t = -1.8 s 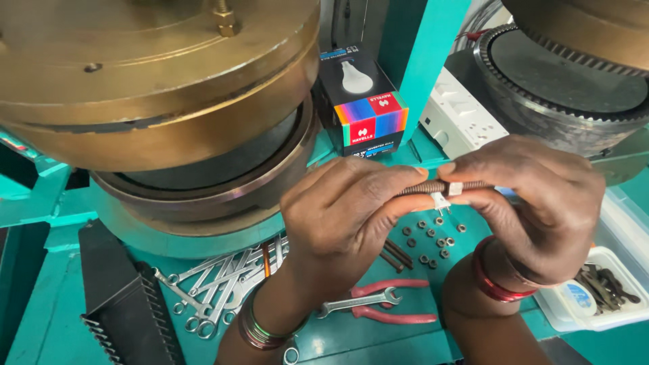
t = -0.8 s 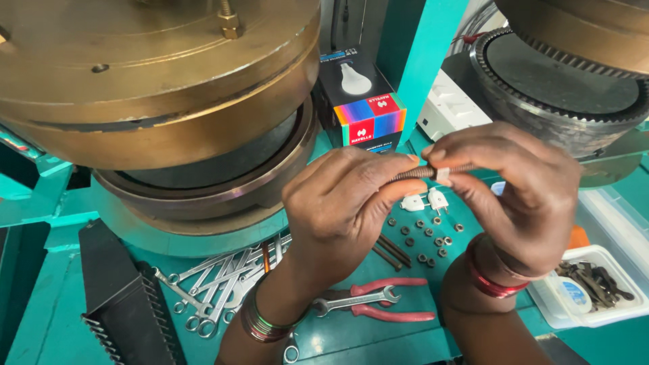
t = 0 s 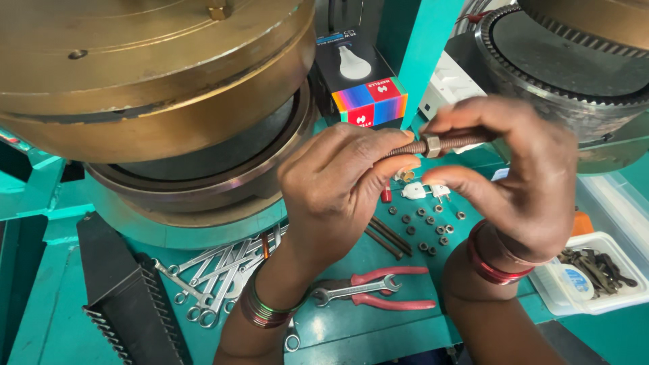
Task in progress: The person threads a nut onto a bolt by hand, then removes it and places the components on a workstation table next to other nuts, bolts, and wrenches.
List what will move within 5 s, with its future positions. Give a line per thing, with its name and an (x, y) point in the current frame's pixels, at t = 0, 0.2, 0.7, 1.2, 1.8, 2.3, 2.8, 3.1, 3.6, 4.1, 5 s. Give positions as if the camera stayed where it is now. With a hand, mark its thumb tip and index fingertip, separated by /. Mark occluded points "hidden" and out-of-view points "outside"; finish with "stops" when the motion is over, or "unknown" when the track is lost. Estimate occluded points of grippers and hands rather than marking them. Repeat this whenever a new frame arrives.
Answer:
long rusty hex bolt: (436, 146) (433, 151) (446, 135) (446, 132) (446, 131) (444, 130) (447, 129) (451, 127) (452, 126) stops
large steel hex nut: (431, 146) (443, 152) (455, 134) (457, 131) (456, 130) (453, 129) (457, 127) (461, 126) (463, 124) stops
left hand: (418, 159)/(404, 133) (425, 170)/(400, 119) (409, 150)/(395, 110) (407, 154)/(396, 110) (409, 157)/(384, 94) (422, 167)/(389, 101) (408, 151)/(405, 95) (410, 149)/(398, 123) (406, 148)/(392, 124) (414, 150)/(394, 122) (402, 151)/(395, 100)
right hand: (430, 170)/(457, 119) (444, 159)/(456, 133) (455, 140)/(467, 113) (454, 137)/(469, 110) (455, 137)/(469, 111) (451, 139)/(464, 109) (455, 135)/(466, 106) (454, 133)/(470, 104) stops

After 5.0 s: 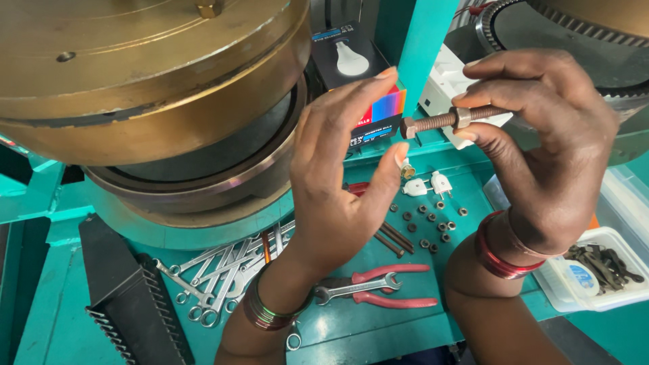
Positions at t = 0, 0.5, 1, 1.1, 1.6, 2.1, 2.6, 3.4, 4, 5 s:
long rusty hex bolt: (451, 119) (452, 117) (452, 120) (451, 120) (450, 120) (448, 121) (447, 122) (442, 125) (444, 122) (439, 127)
large steel hex nut: (461, 118) (461, 116) (460, 120) (458, 119) (457, 119) (454, 120) (451, 121) (447, 124) (449, 122) (444, 126)
left hand: (397, 147)/(388, 95) (399, 150)/(392, 94) (400, 146)/(391, 92) (405, 146)/(377, 91) (400, 142)/(377, 91) (384, 145)/(384, 89) (382, 147)/(393, 90) (408, 144)/(403, 117) (400, 143)/(410, 120) (411, 144)/(400, 121)
right hand: (454, 124)/(469, 96) (455, 124)/(470, 96) (452, 128)/(465, 97) (450, 128)/(465, 99) (448, 130)/(464, 99) (448, 131)/(461, 98) (445, 129)/(457, 98) (446, 132)/(455, 100) (443, 129)/(453, 98) (443, 133)/(448, 103)

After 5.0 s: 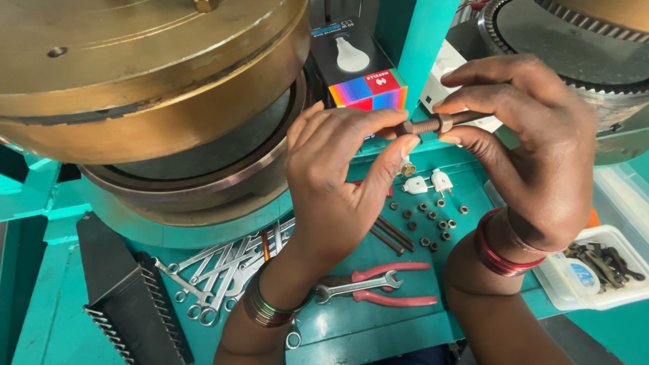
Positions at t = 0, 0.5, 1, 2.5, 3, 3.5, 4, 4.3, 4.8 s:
large steel hex nut: (444, 123) (442, 122) (441, 123) (435, 128) (431, 128) (433, 129) stops
left hand: (411, 141)/(400, 118) (410, 140)/(396, 111) (413, 141)/(391, 100) (390, 152)/(414, 122) (403, 153)/(420, 134) (411, 150)/(419, 127) (415, 146)/(407, 121) (407, 144)/(399, 116) (407, 152)/(416, 103)
right hand: (444, 130)/(449, 99) (442, 132)/(448, 100) (442, 129)/(446, 98) (437, 134)/(438, 101) (440, 139)/(432, 106) (430, 143)/(434, 111) (430, 149)/(433, 114) (436, 146)/(439, 114) (437, 147)/(435, 112)

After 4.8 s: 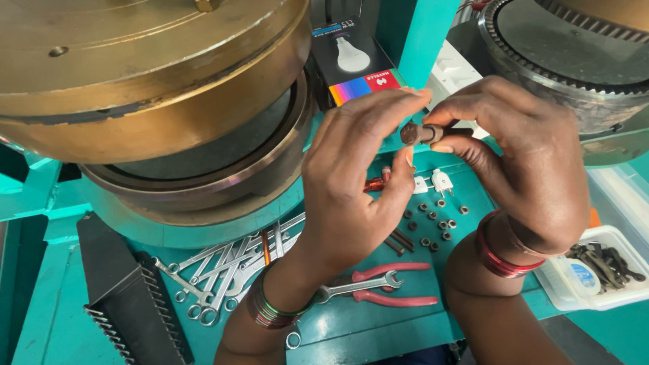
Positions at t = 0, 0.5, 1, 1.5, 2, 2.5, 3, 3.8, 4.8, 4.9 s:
long rusty hex bolt: (437, 133) (427, 131) (426, 138) (430, 139) (441, 138) (448, 130) (451, 127) (447, 134) stops
large steel hex nut: (434, 133) (435, 134) (429, 141) (426, 143) (429, 139) (437, 131) (444, 128) (443, 136) stops
left hand: (407, 152)/(416, 102) (409, 144)/(409, 107) (403, 153)/(418, 120) (405, 149)/(418, 135) (413, 140)/(392, 121) (413, 139)/(398, 112) (410, 140)/(401, 108) (417, 145)/(405, 126) (394, 151)/(412, 112) (390, 149)/(404, 110)
right hand: (437, 147)/(435, 111) (434, 148)/(438, 114) (427, 151)/(426, 115) (429, 154)/(434, 119) (432, 152)/(432, 119) (443, 140)/(447, 109) (452, 140)/(451, 104) (447, 146)/(452, 110) stops

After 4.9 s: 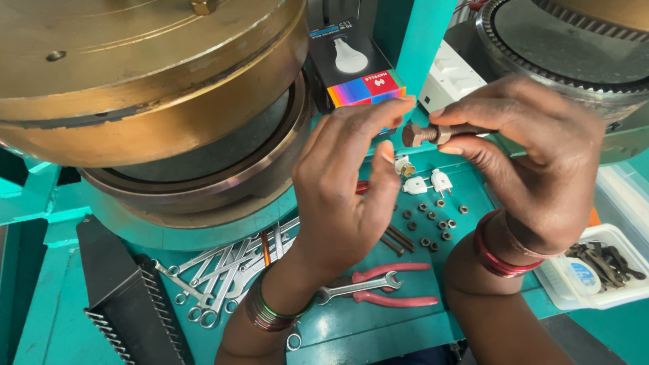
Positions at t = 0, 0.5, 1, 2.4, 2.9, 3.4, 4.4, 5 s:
large steel hex nut: (442, 135) (442, 135) (440, 137) (443, 148) (439, 143) (432, 139) (420, 132) (426, 131)
left hand: (389, 148)/(403, 110) (407, 149)/(415, 114) (415, 152)/(407, 124) (416, 167)/(426, 131) (409, 163)/(412, 131) (415, 154)/(411, 126) (399, 149)/(383, 121) (404, 146)/(401, 115)
right hand: (448, 145)/(448, 110) (454, 145)/(451, 108) (451, 146)/(447, 113) (450, 156)/(448, 121) (453, 152)/(445, 120) (452, 145)/(445, 119) (427, 145)/(449, 120) (438, 141)/(438, 111)

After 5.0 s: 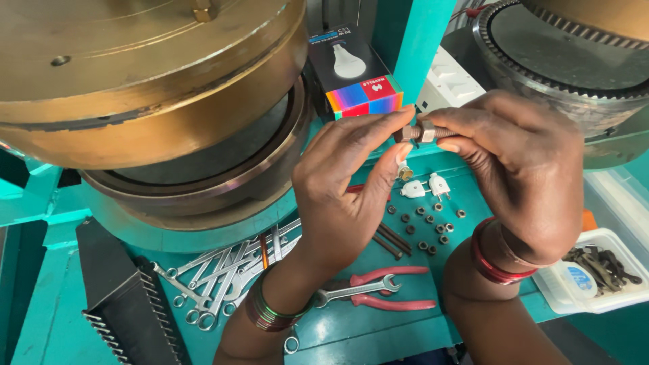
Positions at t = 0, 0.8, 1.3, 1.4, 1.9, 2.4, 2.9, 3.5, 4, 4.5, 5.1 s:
long rusty hex bolt: (436, 133) (433, 132) (444, 132) (444, 139) (436, 147) (437, 151) (435, 152) (439, 150) (436, 150) stops
large steel hex nut: (426, 132) (423, 131) (425, 134) (421, 142) (411, 151) (413, 153) (410, 155) (412, 156) (410, 153) (411, 150) (414, 149)
left hand: (404, 146)/(401, 116) (400, 145)/(399, 119) (420, 160)/(408, 119) (430, 162)/(418, 120) (430, 167)/(403, 125) (433, 172)/(406, 136) (431, 177)/(394, 144) (433, 169)/(408, 138) (430, 165)/(404, 138) (428, 162)/(400, 141) (427, 170)/(403, 128)
right hand: (438, 142)/(438, 112) (432, 138)/(437, 113) (440, 139)/(463, 95) (446, 143)/(466, 104) (441, 154)/(447, 115) (444, 160)/(442, 121) (443, 162)/(440, 126) (445, 161)/(444, 122) (445, 166)/(441, 129) (444, 162)/(443, 131) (444, 161)/(447, 136)

